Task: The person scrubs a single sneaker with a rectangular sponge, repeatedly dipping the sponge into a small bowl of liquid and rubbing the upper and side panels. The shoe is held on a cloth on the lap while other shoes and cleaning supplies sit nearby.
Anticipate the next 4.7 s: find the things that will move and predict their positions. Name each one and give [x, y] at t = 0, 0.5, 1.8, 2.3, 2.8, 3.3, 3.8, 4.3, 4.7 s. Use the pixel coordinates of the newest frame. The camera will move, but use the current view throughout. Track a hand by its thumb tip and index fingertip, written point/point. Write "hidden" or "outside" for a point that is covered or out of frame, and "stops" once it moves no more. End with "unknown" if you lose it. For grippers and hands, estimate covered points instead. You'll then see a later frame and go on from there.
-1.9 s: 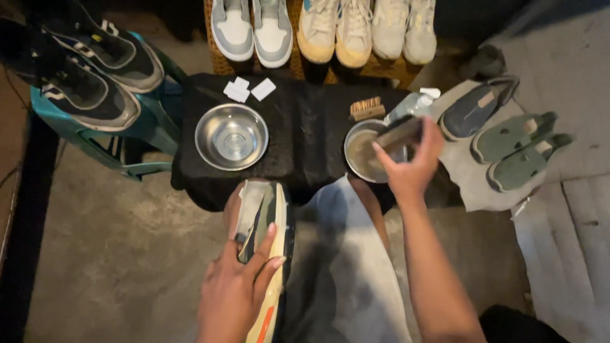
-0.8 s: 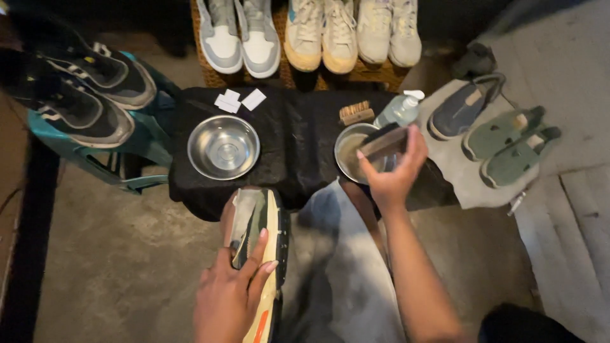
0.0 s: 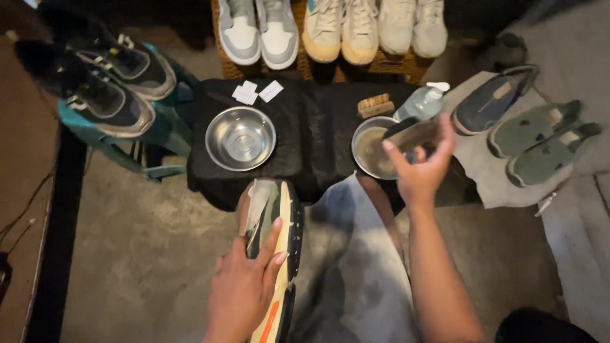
green sneaker with cream sole: [274, 261] [275, 262] [274, 285] [275, 303] [281, 305] [287, 300] [287, 303] [288, 304] [294, 300]
rectangular brown scrubbing brush: [412, 134] [404, 140] [320, 246] [329, 273] [340, 270] [345, 254] [351, 247] [358, 239] [371, 207]
left hand: [281, 258]/[280, 221] [283, 256]/[287, 219] [314, 286]/[307, 259] [313, 301]/[299, 280] [318, 310]/[305, 280] [324, 306]/[314, 273] [326, 302]/[314, 272] [328, 304]/[317, 273] [328, 301]/[321, 273]
right hand: [390, 143]/[441, 116] [385, 135]/[424, 120] [306, 285]/[305, 213] [319, 304]/[304, 256] [324, 294]/[324, 247] [323, 274]/[335, 227] [328, 260]/[348, 218] [333, 260]/[342, 216] [345, 229]/[362, 193]

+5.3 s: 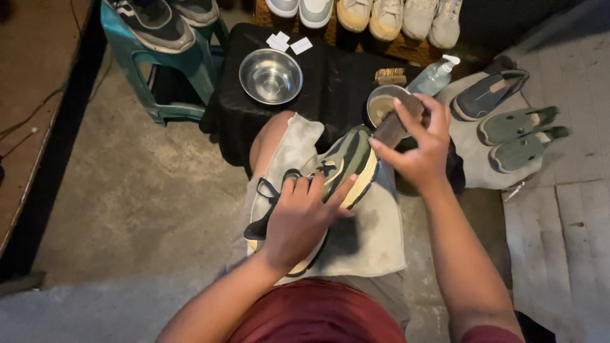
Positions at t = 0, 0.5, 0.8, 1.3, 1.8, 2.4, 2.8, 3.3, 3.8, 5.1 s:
rectangular brown scrubbing brush: [397, 122] [411, 137] [395, 119] [390, 128] [393, 144] [376, 176] [390, 114] [383, 165] [392, 120] [361, 188]
left hand: [348, 208]/[354, 175] [343, 207]/[349, 173] [349, 210]/[354, 178] [348, 212]/[353, 178] [350, 213]/[354, 178] [343, 210]/[348, 175] [349, 212]/[353, 180] [346, 207]/[350, 173] [343, 212]/[349, 172] [338, 200]/[337, 165]
right hand: [373, 138]/[398, 102] [386, 165]/[412, 116] [379, 139]/[395, 94] [375, 154]/[386, 109] [376, 173]/[388, 125] [355, 202]/[370, 158] [379, 128]/[388, 92] [358, 185]/[378, 144] [369, 138]/[391, 101] [337, 217]/[353, 172]

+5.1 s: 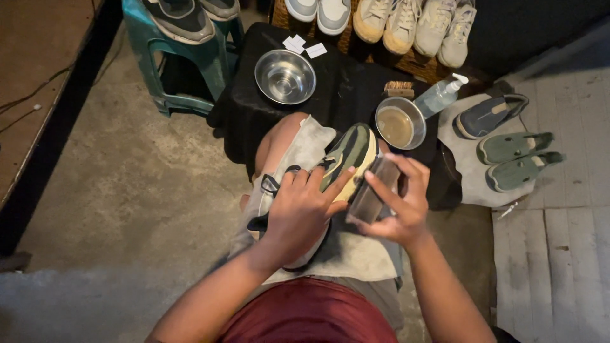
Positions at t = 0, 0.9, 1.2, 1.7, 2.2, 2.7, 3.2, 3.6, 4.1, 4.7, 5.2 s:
rectangular brown scrubbing brush: [373, 192] [354, 190] [393, 131] [370, 187] [401, 124] [377, 177] [383, 154] [398, 133] [392, 139] [384, 154] [380, 149]
left hand: [348, 203]/[352, 168] [331, 203]/[341, 171] [352, 203]/[350, 169] [346, 203]/[351, 168] [355, 207]/[356, 173] [348, 205]/[356, 170] [354, 204]/[353, 168] [353, 206]/[356, 169] [349, 204]/[350, 168] [347, 200]/[345, 166] [346, 198]/[343, 162]
right hand: [346, 219]/[367, 176] [328, 220]/[343, 173] [369, 150]/[391, 111] [343, 216]/[361, 173] [380, 139]/[405, 103] [353, 202]/[374, 159] [355, 173]/[380, 131] [369, 151]/[398, 115] [366, 158]/[390, 118] [357, 178]/[378, 136] [350, 169]/[375, 131]

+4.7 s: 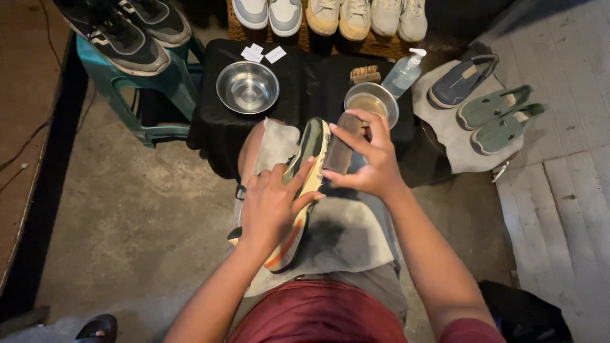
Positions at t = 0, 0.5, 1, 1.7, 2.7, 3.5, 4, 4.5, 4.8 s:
rectangular brown scrubbing brush: [341, 145] [336, 140] [339, 139] [340, 139] [336, 139] [340, 126] [336, 135] [322, 145] [318, 149]
left hand: [319, 196]/[311, 163] [317, 194]/[308, 160] [318, 197]/[311, 161] [319, 196]/[310, 158] [318, 190]/[309, 156] [317, 189]/[310, 157] [317, 188]/[309, 155] [310, 186]/[304, 154] [311, 186]/[303, 155]
right hand: [321, 173]/[331, 129] [313, 166]/[326, 124] [318, 162]/[333, 117] [321, 158]/[333, 118] [317, 162]/[326, 118] [318, 148]/[333, 107] [316, 160]/[327, 115] [305, 171]/[313, 127] [302, 172]/[310, 131]

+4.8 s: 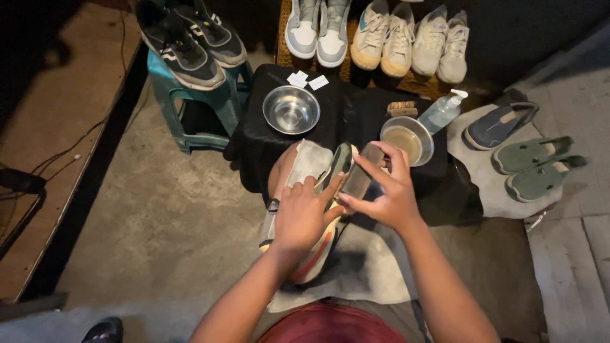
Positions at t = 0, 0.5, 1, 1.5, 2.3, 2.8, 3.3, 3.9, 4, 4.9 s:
rectangular brown scrubbing brush: [360, 174] [361, 165] [369, 159] [377, 149] [378, 135] [367, 179] [366, 176] [356, 186] [364, 177] [371, 151]
right hand: [341, 195]/[355, 157] [340, 184]/[356, 148] [347, 178]/[363, 140] [360, 167]/[375, 132] [363, 151]/[373, 122] [344, 202]/[356, 169] [343, 196]/[357, 163] [334, 207]/[343, 177] [342, 197]/[354, 165] [352, 171]/[365, 139]

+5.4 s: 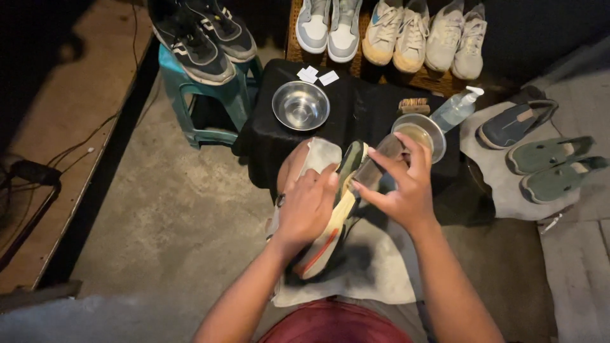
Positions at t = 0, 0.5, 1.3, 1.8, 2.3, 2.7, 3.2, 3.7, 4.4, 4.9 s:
rectangular brown scrubbing brush: [376, 164] [348, 214] [356, 209] [352, 219] [339, 238] [341, 240] [352, 241] [348, 230] [342, 244] [323, 252]
left hand: [334, 177]/[339, 164] [324, 167]/[331, 168] [334, 170]/[328, 182] [319, 156]/[339, 170] [333, 162]/[340, 177] [349, 192]/[351, 170] [357, 203]/[354, 176] [350, 199]/[351, 175] [351, 192]/[353, 171] [348, 192]/[351, 171]
right hand: [354, 182]/[371, 151] [326, 235]/[336, 203] [332, 231]/[343, 199] [326, 243]/[342, 203] [316, 266]/[329, 222] [312, 265]/[330, 222] [324, 262]/[345, 222] [323, 246]/[342, 217] [318, 260]/[338, 226] [303, 281]/[308, 242]

